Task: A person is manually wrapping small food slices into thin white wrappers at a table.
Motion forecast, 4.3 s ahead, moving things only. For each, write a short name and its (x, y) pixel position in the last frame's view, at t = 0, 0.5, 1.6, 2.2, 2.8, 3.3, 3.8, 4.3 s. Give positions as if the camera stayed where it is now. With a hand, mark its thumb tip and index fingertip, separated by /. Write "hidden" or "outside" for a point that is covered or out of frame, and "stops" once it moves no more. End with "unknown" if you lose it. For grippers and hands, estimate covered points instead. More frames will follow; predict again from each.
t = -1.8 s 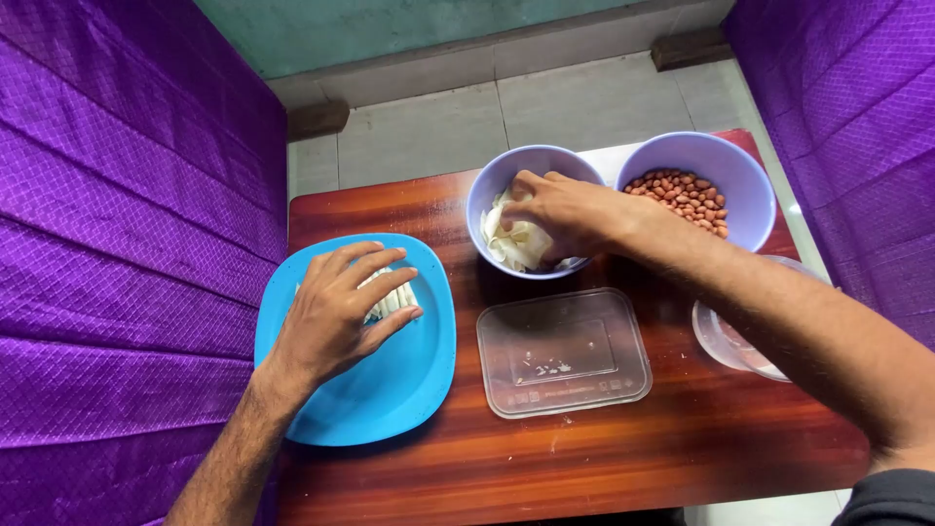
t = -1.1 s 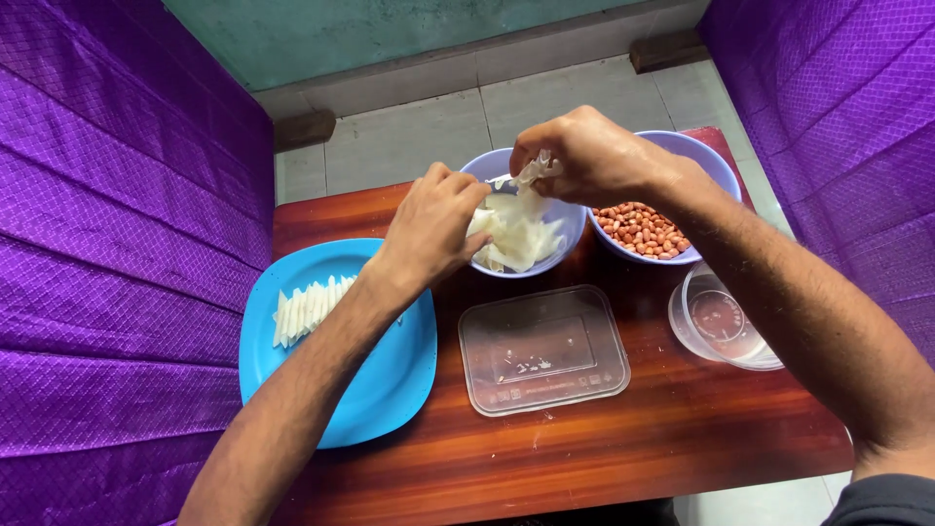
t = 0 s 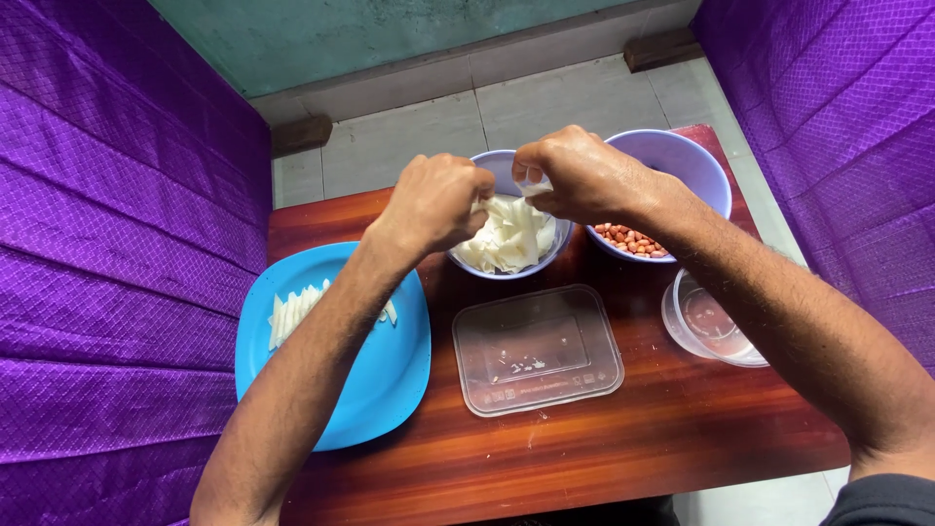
thin white square wrapper: hidden hidden hidden hidden (481, 180) (497, 190) (515, 265) (540, 306)
left hand: (477, 212)/(483, 204) (478, 198)/(485, 173) (454, 194)/(463, 179) (458, 198)/(466, 185) (474, 189)/(469, 154) (495, 212)/(484, 156) (502, 270)/(502, 244) (528, 335)/(521, 322)
right hand: (536, 204)/(525, 185) (520, 208)/(509, 199) (475, 236)/(485, 215) (470, 244)/(486, 222) (485, 205)/(473, 181) (496, 216)/(484, 180) (544, 275)/(513, 262) (551, 333)/(542, 281)

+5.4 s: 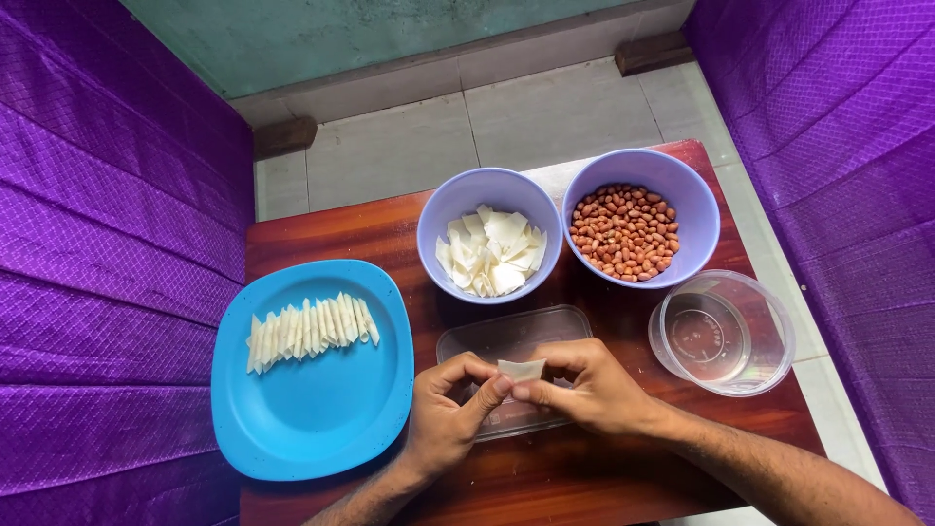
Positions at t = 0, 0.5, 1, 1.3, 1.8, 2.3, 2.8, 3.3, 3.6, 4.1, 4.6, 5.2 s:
thin white square wrapper: (520, 371) (504, 404) (522, 393) (507, 379) (506, 353) (516, 357) (509, 358) (510, 352) (511, 351) (517, 364) stops
left hand: (510, 379)/(505, 389) (521, 397)/(488, 420) (511, 389)/(497, 423) (502, 379)/(504, 413) (490, 382)/(506, 362) (514, 382)/(510, 371) (507, 372)/(504, 348) (507, 369)/(501, 343) (500, 367)/(499, 345) (510, 383)/(502, 361) (512, 374)/(509, 367) (503, 369)/(503, 367)
right hand: (512, 393)/(524, 398) (521, 394)/(559, 404) (534, 348)/(523, 375) (516, 381)/(517, 385) (537, 368)/(519, 364) (524, 380)/(519, 323) (530, 366)/(515, 352) (526, 366)/(515, 331) (536, 357)/(523, 337) (533, 358)/(526, 342) (517, 371)/(506, 357) (529, 354)/(532, 358)

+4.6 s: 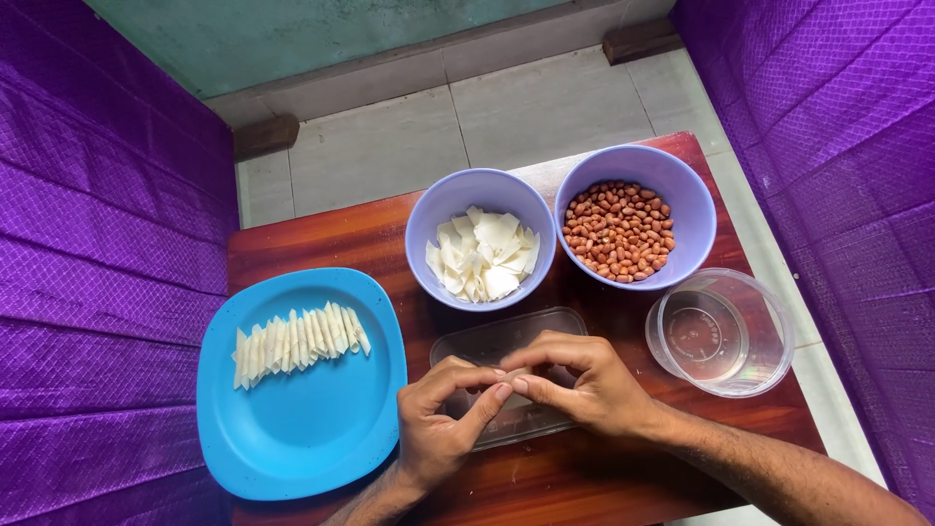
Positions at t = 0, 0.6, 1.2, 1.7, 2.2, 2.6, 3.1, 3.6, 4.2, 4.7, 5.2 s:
left hand: (509, 387)/(505, 381) (498, 383)/(498, 380) (509, 386)/(504, 386) (486, 379)/(485, 384) (512, 388)/(505, 392) (484, 375)/(483, 377) (514, 396)/(494, 367) (508, 387)/(506, 390) (489, 379)/(490, 381) (511, 387)/(505, 381) (482, 376)/(478, 379)
right hand: (514, 384)/(501, 369) (526, 365)/(528, 369) (511, 391)/(511, 383) (527, 369)/(529, 369) (511, 397)/(514, 389) (512, 388)/(517, 387) (527, 372)/(515, 359) (516, 388)/(507, 356) (532, 367)/(528, 321) (514, 387)/(521, 341) (520, 381)/(538, 315)

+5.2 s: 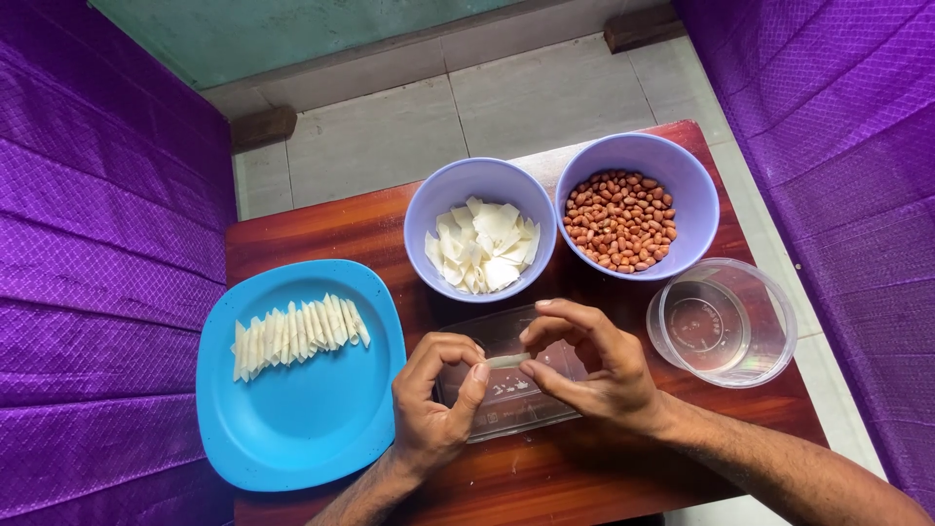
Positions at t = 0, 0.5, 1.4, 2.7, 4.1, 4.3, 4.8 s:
left hand: (484, 365)/(481, 368) (517, 384)/(510, 373) (487, 368)/(491, 372) (486, 367)/(486, 367) (507, 384)/(499, 355) (511, 389)/(510, 373) (514, 387)/(492, 345)
right hand: (523, 370)/(541, 305) (518, 387)/(534, 338) (511, 392)/(501, 361) (514, 378)/(518, 375) (521, 361)/(514, 362) (523, 361)/(521, 363) (522, 352)/(522, 310)

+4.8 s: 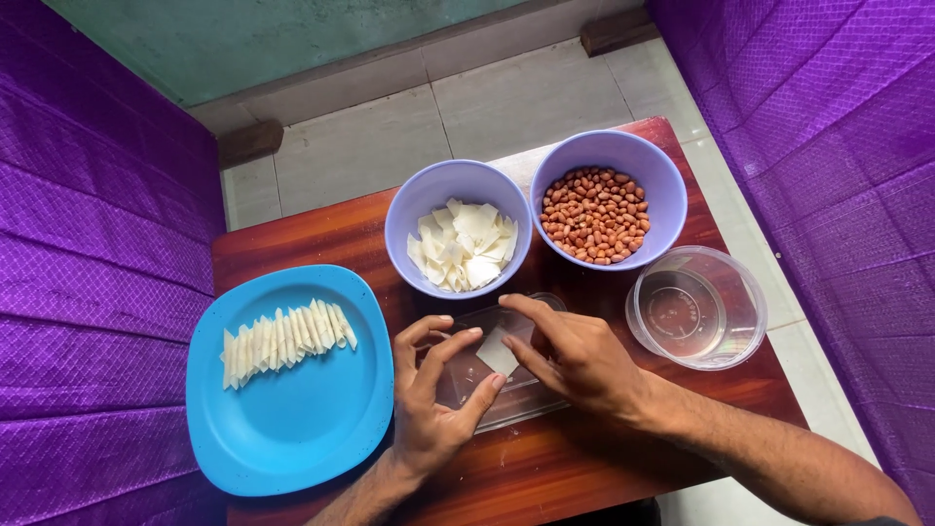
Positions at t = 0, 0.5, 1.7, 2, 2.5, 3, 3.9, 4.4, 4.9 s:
thin white square wrapper: (498, 351) (505, 350) (503, 360) (493, 347) (492, 340) (489, 342) (488, 343) (487, 340) (485, 335)
left hand: (500, 374)/(477, 335) (513, 382)/(503, 375) (494, 389)/(493, 377) (492, 372)/(489, 366) (487, 364)/(488, 360) (484, 366)/(489, 355) stops
right hand: (507, 341)/(504, 301) (570, 252)/(573, 244) (561, 221)/(557, 214) (512, 355)/(501, 362) (507, 360)/(499, 366) (502, 368)/(494, 366) (498, 369)/(495, 366) (496, 364)/(496, 359) (501, 364)/(493, 357)

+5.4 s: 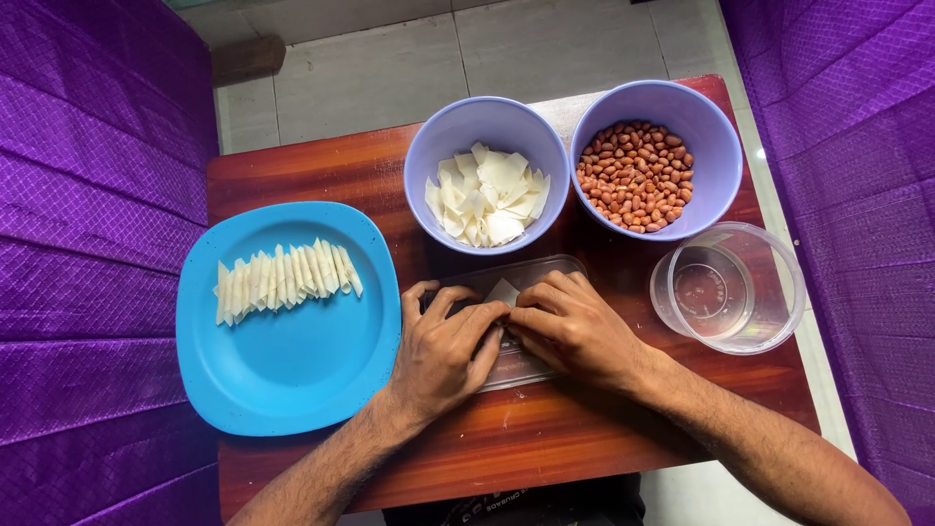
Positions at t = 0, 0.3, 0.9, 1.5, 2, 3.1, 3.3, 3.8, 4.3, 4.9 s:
right hand: (518, 325)/(510, 320) (520, 324)/(510, 321) (518, 320)/(508, 319) (517, 317)/(509, 312) (513, 320)/(513, 314) (512, 313)/(517, 311) (513, 312)/(518, 309) (519, 311)/(514, 304) (520, 306)/(513, 299) (521, 311)/(514, 308)

